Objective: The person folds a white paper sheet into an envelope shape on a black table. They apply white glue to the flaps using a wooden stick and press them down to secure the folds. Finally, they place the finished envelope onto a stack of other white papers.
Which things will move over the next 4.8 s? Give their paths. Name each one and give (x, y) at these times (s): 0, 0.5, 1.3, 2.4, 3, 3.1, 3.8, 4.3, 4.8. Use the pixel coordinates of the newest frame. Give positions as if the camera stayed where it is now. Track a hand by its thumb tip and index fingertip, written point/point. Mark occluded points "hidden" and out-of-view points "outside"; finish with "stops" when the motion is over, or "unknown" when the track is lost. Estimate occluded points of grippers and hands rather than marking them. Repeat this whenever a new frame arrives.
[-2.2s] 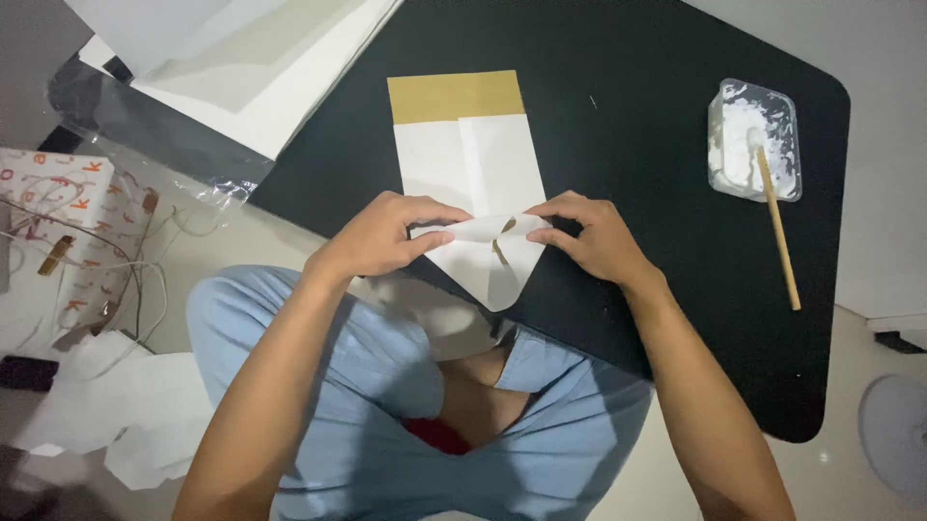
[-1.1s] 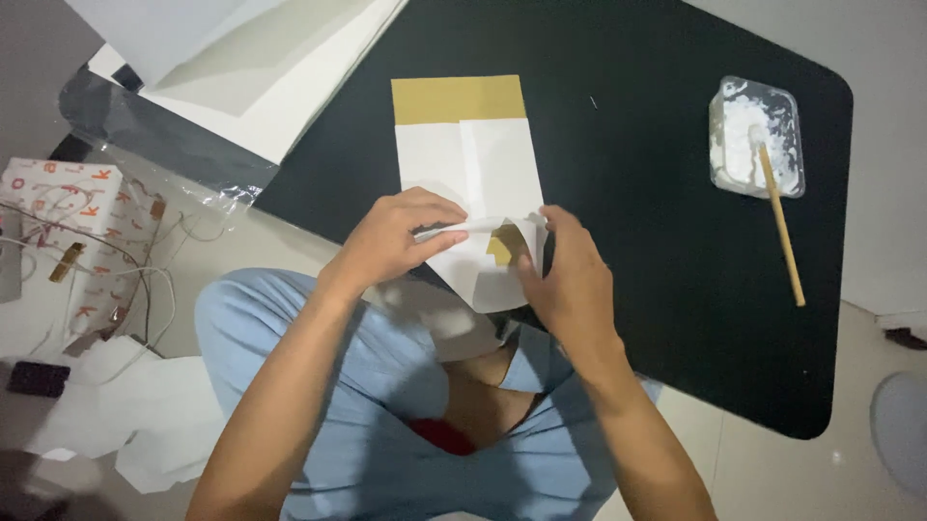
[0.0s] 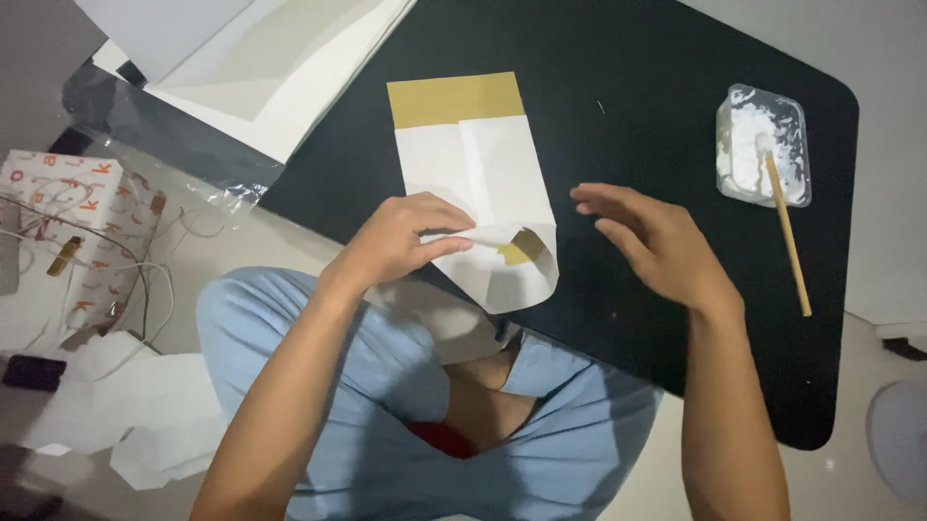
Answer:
folded white paper with gold band: (471, 184) (471, 183) (479, 183) (481, 163) (478, 185) (478, 183) (480, 181) stops
left hand: (476, 244)/(477, 232) (475, 234)/(473, 226) (486, 240)/(487, 204) (542, 241)/(543, 221) (442, 242)/(450, 224) (456, 241)/(459, 227) (452, 229)/(461, 209) (450, 220)/(456, 199) (448, 216)/(449, 192)
right hand: (601, 225)/(578, 188) (523, 240)/(523, 217) (525, 240)/(525, 225) (531, 246)/(528, 227) (524, 238)/(526, 224) (521, 238)/(524, 225) (521, 232)/(524, 209) (524, 222)/(534, 200) (531, 219)/(530, 206)

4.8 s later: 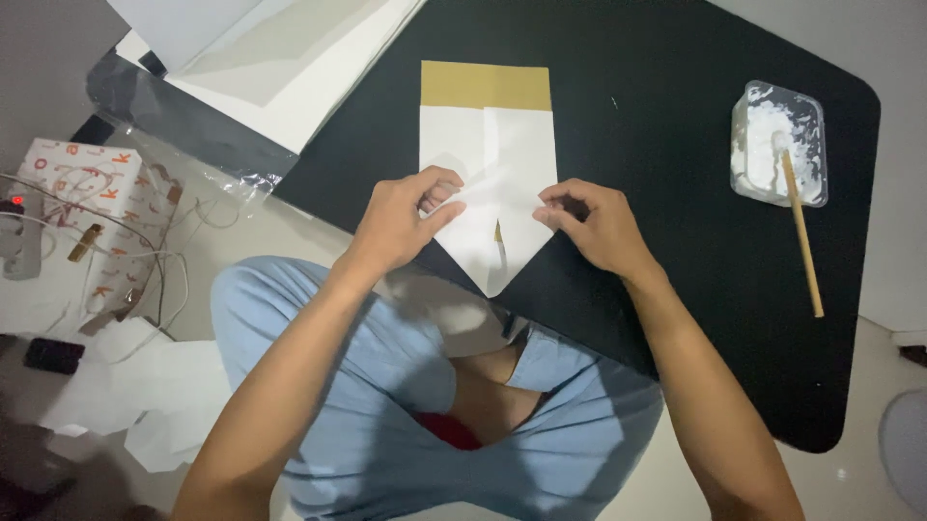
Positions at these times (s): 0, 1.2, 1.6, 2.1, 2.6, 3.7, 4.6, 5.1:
folded white paper with gold band: (488, 168) (485, 171) (494, 168) (508, 165) (514, 168) (490, 174) stops
left hand: (458, 209)/(460, 185) (463, 203)/(460, 194) (506, 171)/(485, 160) (501, 163)/(490, 159) (484, 162)/(482, 137) (459, 199)/(457, 196) (526, 181)/(522, 177) (526, 171)/(508, 148)
right hand: (541, 213)/(540, 201) (535, 204)/(539, 201) (535, 209)/(541, 200) (535, 209)/(542, 199) (537, 211)/(543, 200) (541, 203)/(535, 195) (556, 216)/(552, 172) (543, 205)/(552, 184)

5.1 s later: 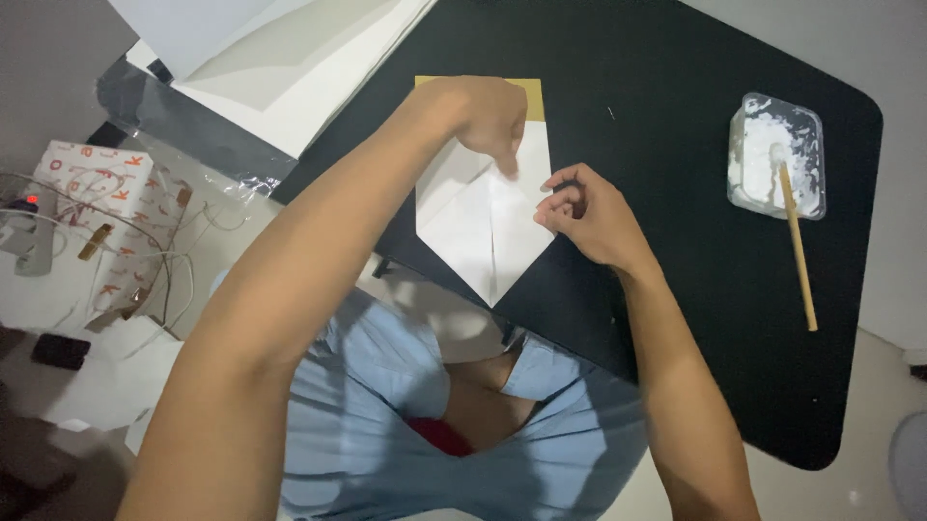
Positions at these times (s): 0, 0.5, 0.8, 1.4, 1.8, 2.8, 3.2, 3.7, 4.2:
left hand: (519, 178)/(504, 156) (449, 204)/(454, 198) (463, 195)/(466, 191) (483, 171)/(483, 168) (491, 169)/(489, 161) (495, 162)/(501, 150) (448, 196)/(457, 187) (461, 195)/(468, 188) (469, 175)/(464, 166)
right hand: (537, 213)/(547, 192) (546, 220)/(543, 186) (547, 221)/(543, 184) (549, 222)/(542, 180) (544, 223)/(543, 178) (538, 210)/(528, 200) (530, 204)/(524, 193) (514, 202)/(515, 193) (519, 184)/(518, 163)

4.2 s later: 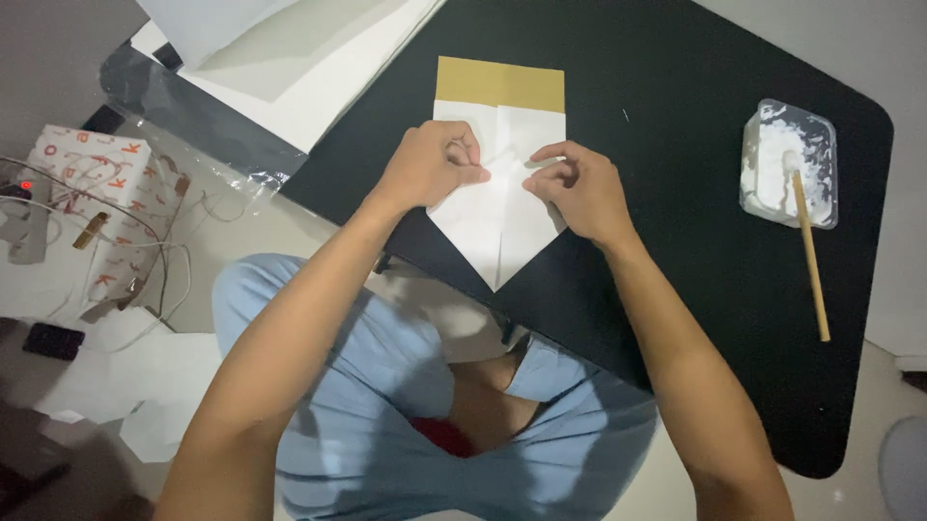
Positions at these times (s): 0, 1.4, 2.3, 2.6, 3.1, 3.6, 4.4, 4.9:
left hand: (483, 173)/(478, 164) (513, 126)/(515, 119) (474, 167)/(482, 161) (477, 171)/(484, 166) (474, 181)/(480, 179) (475, 194)/(490, 197) (475, 208)/(490, 215) (501, 189)/(510, 177)
right hand: (532, 183)/(532, 163) (532, 146)/(531, 116) (551, 175)/(546, 169) (547, 178)/(542, 170) (539, 193)/(533, 187) (536, 211)/(524, 212) (539, 219)/(522, 224) (524, 191)/(519, 178)

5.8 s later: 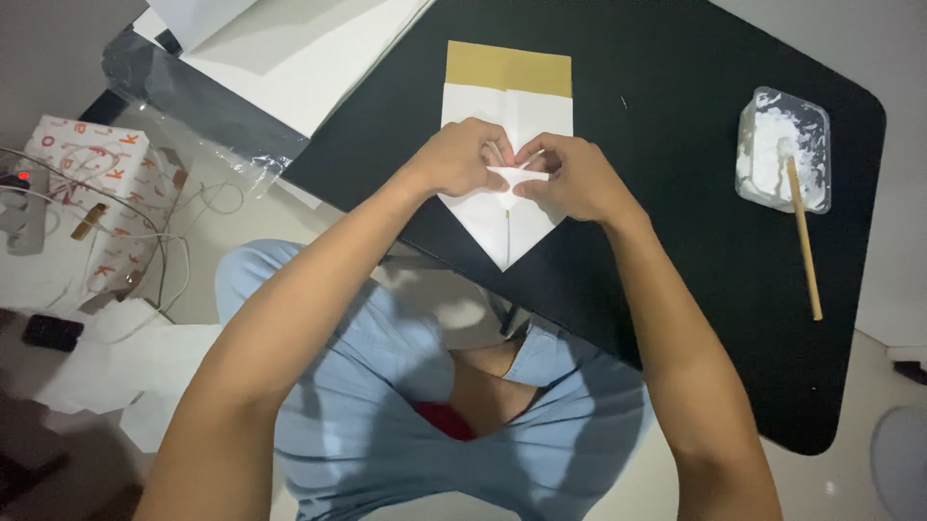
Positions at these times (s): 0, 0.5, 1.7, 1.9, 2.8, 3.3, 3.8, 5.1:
wooden glue stick: (802, 230) (802, 230) (802, 230) (802, 230) (802, 230) (802, 230) (802, 230) (812, 152)
left hand: (506, 182)/(512, 162) (486, 192)/(491, 171) (490, 172)/(504, 165) (485, 171)/(506, 162) (488, 175)/(501, 172) (490, 178)/(500, 173) stops
right hand: (521, 190)/(516, 162) (532, 191)/(536, 175) (564, 215)/(540, 202) (564, 210)/(533, 198) (519, 259)/(524, 258) (570, 266)/(561, 256) (782, 275)/(828, 209) (897, 191)/(867, 183)

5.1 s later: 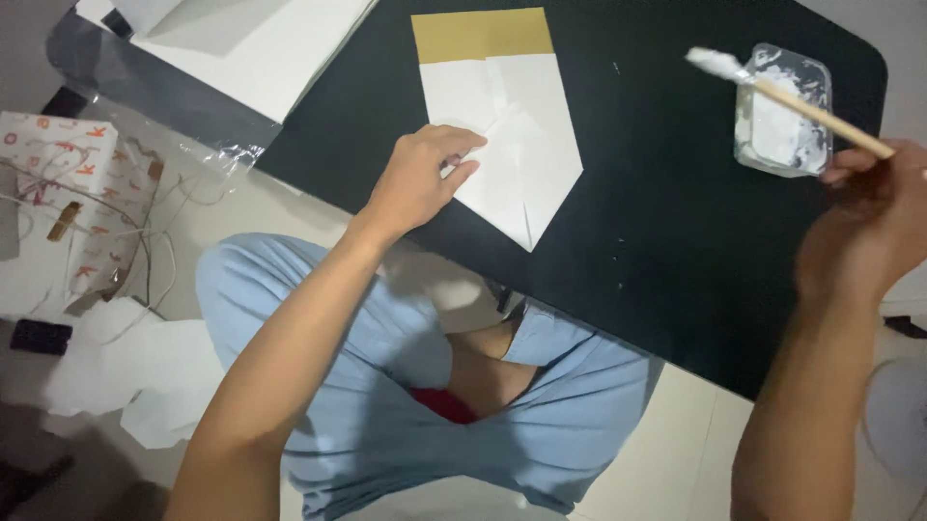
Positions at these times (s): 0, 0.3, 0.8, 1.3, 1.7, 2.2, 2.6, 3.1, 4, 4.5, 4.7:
wooden glue stick: (818, 116) (723, 188) (646, 203) (649, 203) (629, 224) (634, 219) (642, 207) (633, 217) (713, 66) (637, 56) (633, 54)
left hand: (474, 165)/(485, 146) (474, 167)/(483, 149) (474, 168)/(477, 103) (475, 168)/(477, 103) (474, 169)/(476, 103) (475, 167)/(476, 102) (475, 168)/(476, 103) (475, 168)/(476, 105) (472, 165)/(480, 122) stops
right hand: (907, 155)/(874, 146) (730, 189)/(733, 182) (638, 198)/(630, 190) (638, 199)/(631, 191) (615, 212)/(601, 208) (618, 209)/(604, 202) (630, 197)/(616, 189) (616, 205)/(603, 202) (727, 45)/(715, 55) (668, 14)/(659, 44) (667, 14)/(656, 36)

